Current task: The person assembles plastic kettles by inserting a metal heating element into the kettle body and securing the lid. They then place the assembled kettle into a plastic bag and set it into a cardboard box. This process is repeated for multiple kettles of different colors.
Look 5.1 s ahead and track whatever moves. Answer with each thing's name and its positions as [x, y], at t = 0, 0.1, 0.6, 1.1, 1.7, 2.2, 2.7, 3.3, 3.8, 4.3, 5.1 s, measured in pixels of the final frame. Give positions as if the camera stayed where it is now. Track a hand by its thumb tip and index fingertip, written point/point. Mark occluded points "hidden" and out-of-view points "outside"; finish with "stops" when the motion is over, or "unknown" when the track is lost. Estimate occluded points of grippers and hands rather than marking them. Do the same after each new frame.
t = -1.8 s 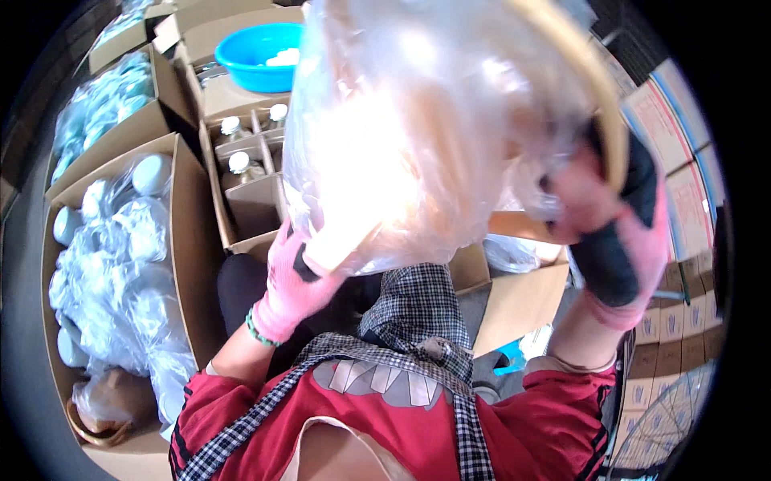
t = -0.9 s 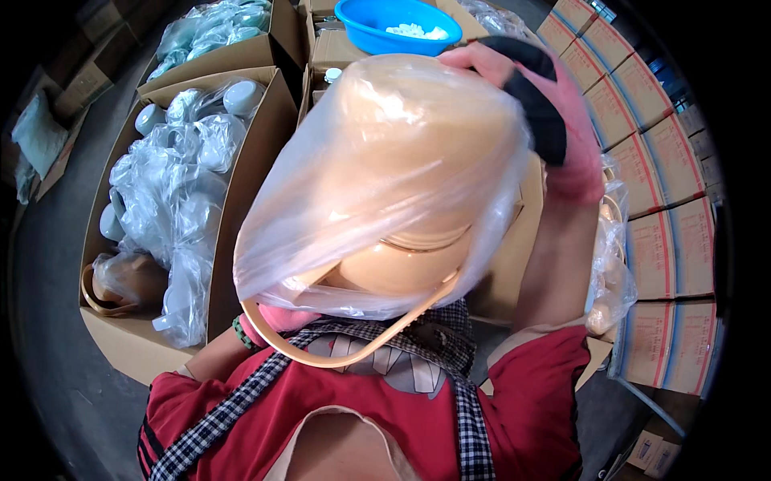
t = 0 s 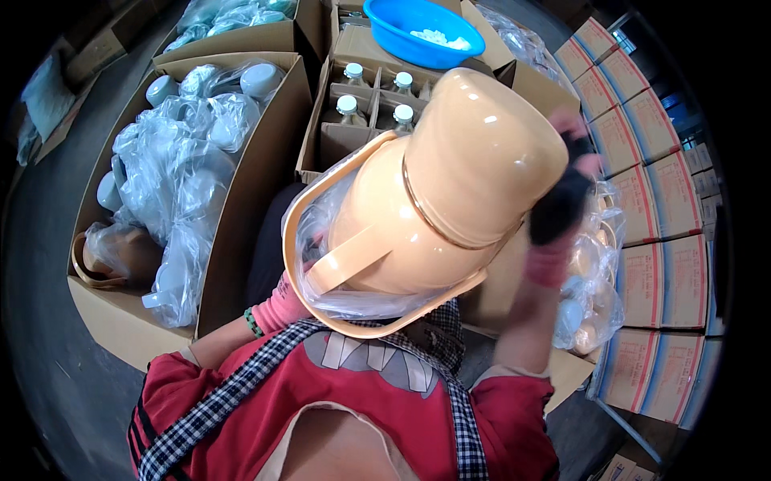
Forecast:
orange plastic kettle body: [410, 216] [412, 215] [428, 231] [427, 217] [469, 174] [380, 221] [393, 227] [384, 214] [390, 219] [384, 228] [384, 228]
clear plastic bag: [343, 271] [343, 271] [345, 267] [354, 251] [373, 231] [311, 235] [325, 231] stops
round orange kettle base cap: hidden hidden hidden hidden [389, 91] [403, 151] [439, 172] [417, 157] [427, 153] [418, 148] [326, 101]
left hand: [338, 293]/[336, 257] [342, 295]/[341, 256] [345, 273]/[345, 237] [348, 273]/[358, 239] [326, 295]/[329, 284] [299, 263]/[302, 246] [414, 155]/[415, 138] [404, 139]/[392, 129] [409, 126]/[388, 106] [397, 202]/[377, 146] [290, 110]/[306, 103]
right hand: [597, 157]/[554, 117] [626, 138]/[575, 54] [527, 266]/[544, 139] [555, 208]/[571, 178] [580, 198]/[585, 183] [360, 313]/[371, 289] [479, 161]/[459, 155] [473, 151]/[454, 146] [475, 149]/[452, 148] [406, 211]/[495, 156] [504, 178]/[512, 183]

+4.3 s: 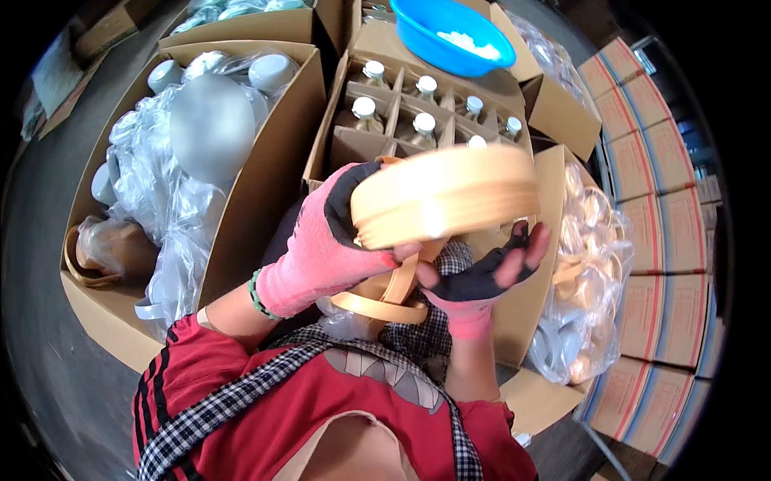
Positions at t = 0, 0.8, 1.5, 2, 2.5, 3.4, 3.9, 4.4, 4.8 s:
orange plastic kettle body: [385, 274] [385, 274] [385, 274] [385, 274] [389, 244] [394, 253] [394, 243] stops
round orange kettle base cap: [446, 195] [338, 106] [331, 106] [279, 92] [315, 93] [323, 156] [431, 160] [425, 173] [428, 175]
silver flask liner: [510, 219] [507, 219] [527, 209] [518, 81] [433, 109] [402, 189] [408, 189] hidden hidden
left hand: [415, 259]/[397, 184] [297, 114]/[315, 105] [303, 123]/[314, 113] [342, 73]/[374, 66] [332, 69]/[363, 63] [354, 130]/[377, 129] [401, 151]/[406, 110] [394, 164]/[404, 147] [407, 142]/[407, 152]
right hand: [421, 263]/[532, 216] [520, 200]/[527, 205] [548, 190]/[565, 185] [594, 197]/[574, 174] [483, 156]/[449, 154] [407, 205]/[430, 197] [496, 159]/[461, 151] [473, 183]/[455, 175] [490, 162]/[453, 161]

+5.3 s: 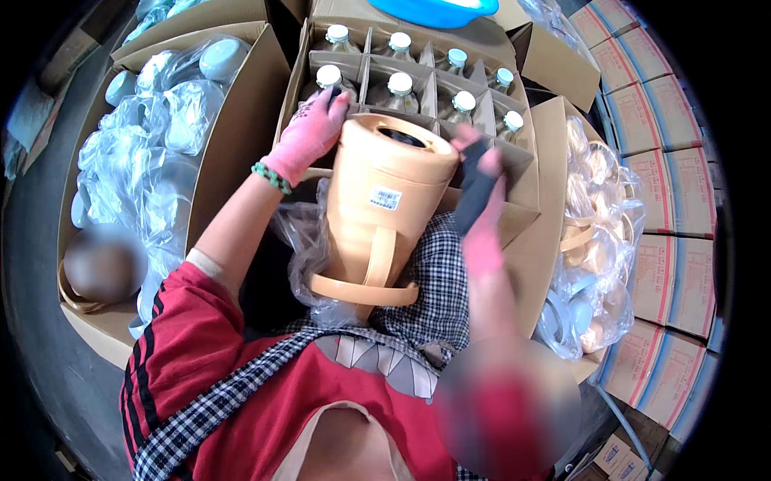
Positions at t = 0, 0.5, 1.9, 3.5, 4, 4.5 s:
orange plastic kettle body: [382, 216] [375, 220] [381, 238] [396, 234] [410, 253] [376, 234]
clear plastic bag: [304, 247] [304, 247] [304, 247] [311, 261] [172, 187] [222, 162]
round orange kettle base cap: [400, 142] [396, 145] [425, 165] [432, 178] [505, 184] [397, 166]
left hand: [348, 104]/[344, 97] [365, 116]/[371, 115] [417, 161]/[406, 162] [358, 168]/[364, 159] [24, 185]/[33, 169] [331, 310]/[333, 311]
right hand: [493, 149]/[465, 129] [454, 137]/[433, 133] [454, 147]/[437, 142] [372, 294]/[375, 287] [428, 312]/[440, 297] [414, 319]/[426, 283]

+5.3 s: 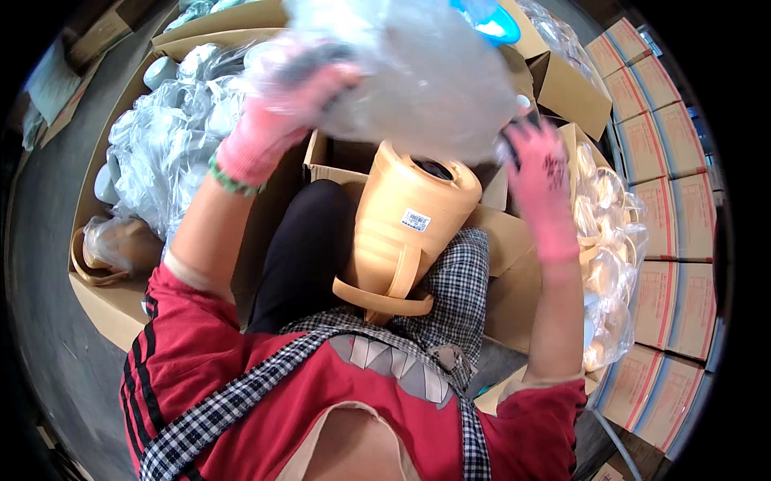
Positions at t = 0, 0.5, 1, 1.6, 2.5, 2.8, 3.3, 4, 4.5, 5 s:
orange plastic kettle body: [404, 234] [404, 234] [405, 225] [452, 170] [132, 177] [111, 237] [137, 268] [134, 261] [133, 289] [133, 289]
clear plastic bag: [404, 78] [403, 147] [400, 168] [495, 271] [94, 205] [138, 254] [151, 280] [150, 252] [147, 266] [143, 287]
round orange kettle base cap: [431, 172] [431, 172] [428, 168] [483, 314] hidden hidden hidden hidden hidden hidden
grey kettle in plastic wrap: [178, 281] [178, 281] [178, 281] [178, 281] [203, 280] [214, 276] [212, 274] [191, 273] [125, 223] [355, 38]
left hand: [349, 71]/[355, 53] [341, 218]/[362, 210] [342, 314]/[354, 296] [407, 294]/[401, 210] [192, 271]/[179, 263] [212, 259]/[194, 248] [188, 268]/[168, 254] [147, 273]/[134, 251] [76, 202]/[62, 179] unknown
right hand: [508, 158]/[510, 136] [460, 256]/[455, 238] [402, 278]/[401, 271] [569, 233]/[575, 209] [232, 66]/[236, 14] [168, 217]/[163, 192] [214, 227]/[209, 212] [371, 216]/[366, 199] [363, 223]/[366, 199] [438, 165]/[466, 104]

